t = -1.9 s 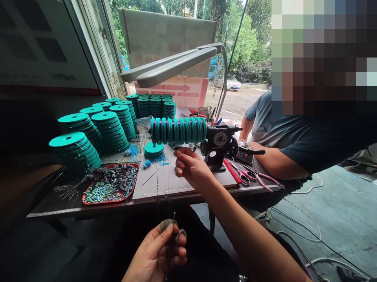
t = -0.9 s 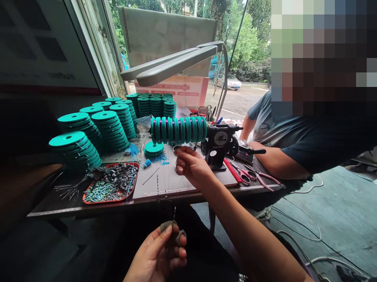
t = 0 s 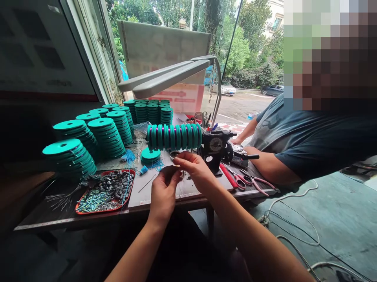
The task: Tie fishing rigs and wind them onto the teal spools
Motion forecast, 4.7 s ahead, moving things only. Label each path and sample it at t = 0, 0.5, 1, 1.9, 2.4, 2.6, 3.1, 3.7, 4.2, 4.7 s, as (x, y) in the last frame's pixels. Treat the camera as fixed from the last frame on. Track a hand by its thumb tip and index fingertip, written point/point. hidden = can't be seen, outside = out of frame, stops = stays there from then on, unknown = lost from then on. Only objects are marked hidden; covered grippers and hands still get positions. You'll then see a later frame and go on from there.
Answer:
fishing line rig with black beads: (177, 169) (176, 181) (176, 189) (176, 190) (172, 195) stops
fishing line rig with black beads: hidden hidden hidden hidden (179, 169) (182, 168) (181, 170) (174, 200) (173, 207) (175, 210)
left hand: (183, 171)/(182, 169) (179, 188)/(178, 192) (180, 209)/(179, 209) (178, 214)/(179, 211) (177, 206)/(172, 198) (176, 208)/(173, 201) (189, 178)/(193, 182) (178, 225)/(179, 237) (173, 235)/(179, 240) (177, 254)/(182, 237)
right hand: (175, 159)/(177, 162) (173, 154)/(177, 157) (173, 154)/(176, 157) (175, 155)/(176, 157) (182, 160)/(178, 156) (179, 159)/(176, 162) (181, 161)/(178, 166) (178, 165)/(178, 170) stops

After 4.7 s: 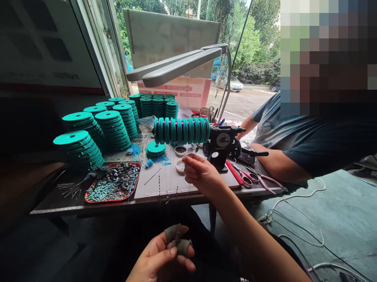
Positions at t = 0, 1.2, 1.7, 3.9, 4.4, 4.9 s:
fishing line rig with black beads: (180, 202) (184, 164) (183, 183) (182, 209) stops
left hand: (181, 244)/(187, 229) (191, 168)/(190, 170) (186, 204)/(181, 206) unknown

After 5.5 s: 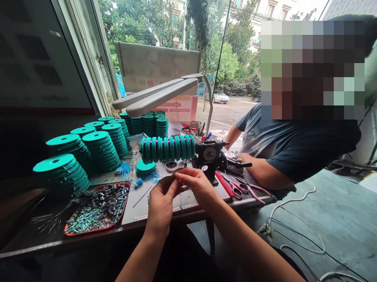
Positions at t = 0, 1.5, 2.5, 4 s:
fishing line rig with black beads: (175, 177) (176, 200) (176, 196) hidden
left hand: (182, 178)/(182, 175) (179, 230)/(178, 227) (178, 215)/(178, 216) (179, 222)/(176, 212)
right hand: (176, 175)/(173, 177) (176, 166)/(175, 168) (176, 166)/(175, 169) (180, 172)/(178, 177)

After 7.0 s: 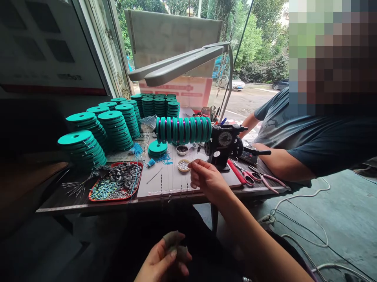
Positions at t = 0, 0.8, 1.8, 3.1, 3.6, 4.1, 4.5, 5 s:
fishing line rig with black beads: (183, 204) (198, 179) (188, 193) (184, 220) (184, 220) (185, 219) (185, 217) (194, 186)
left hand: (181, 245)/(184, 233) (174, 237)/(177, 228) (189, 210)/(188, 213) (187, 228)/(185, 232) (186, 233)/(184, 235) (185, 233)/(185, 234) (184, 235)/(184, 235) (185, 211)/(185, 208)
right hand: (192, 163)/(191, 169) (195, 164)/(193, 171) (193, 155)/(192, 160) (192, 156)/(191, 160) (192, 156)/(192, 159) (194, 155)/(193, 159) (193, 155)/(193, 159) (193, 157)/(192, 163)

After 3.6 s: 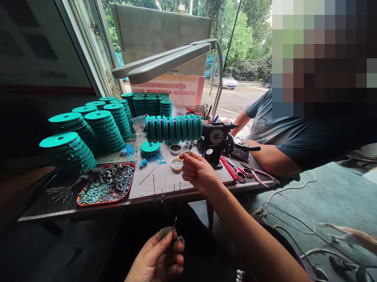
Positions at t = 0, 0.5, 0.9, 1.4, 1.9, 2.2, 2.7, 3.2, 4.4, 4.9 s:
fishing line rig with black beads: (176, 221) (177, 219) (177, 217) (185, 186) (184, 163) (184, 177) (184, 190) (185, 191) hidden hidden
left hand: (178, 233)/(177, 235) (177, 233)/(178, 234) (177, 235)/(177, 236) (178, 211)/(178, 207) (191, 168)/(191, 168) (190, 190)/(188, 197) (186, 213)/(185, 216) (184, 215)/(186, 214) (192, 203)/(191, 196) (193, 172)/(191, 166)
right hand: (183, 156)/(183, 159) (184, 155)/(184, 159) (184, 155)/(184, 158) (184, 157)/(183, 162) (185, 154)/(181, 158) (184, 151)/(182, 156) (184, 152)/(183, 157) (185, 152)/(183, 156) (194, 150)/(192, 144) (196, 143)/(192, 150)

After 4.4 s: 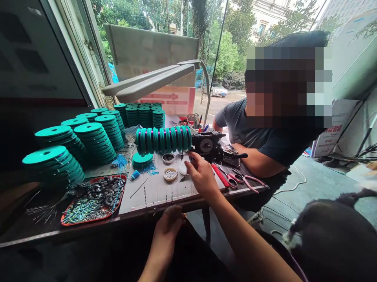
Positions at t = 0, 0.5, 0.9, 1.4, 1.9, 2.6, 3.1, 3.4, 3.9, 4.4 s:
fishing line rig with black beads: (190, 163) (187, 163) (183, 155) (183, 170) (181, 179) (181, 178) (183, 178) (185, 161) (180, 152) (180, 155)
left hand: (186, 216)/(184, 208) (184, 184)/(182, 178) (185, 159)/(188, 161) (185, 185)/(188, 188) (185, 198)/(186, 204) (183, 210)/(183, 201) (189, 204)/(188, 189) (194, 171)/(193, 162) (180, 150)/(182, 149) (184, 161)/(183, 161)
right hand: (185, 161)/(184, 155) (186, 155)/(183, 162) (184, 153)/(181, 156) (181, 146)/(184, 149) (183, 147)/(185, 149) (183, 147)/(184, 148) (183, 143)/(182, 148) (182, 144)/(179, 147) (179, 143)/(178, 145) (180, 140)/(179, 147)

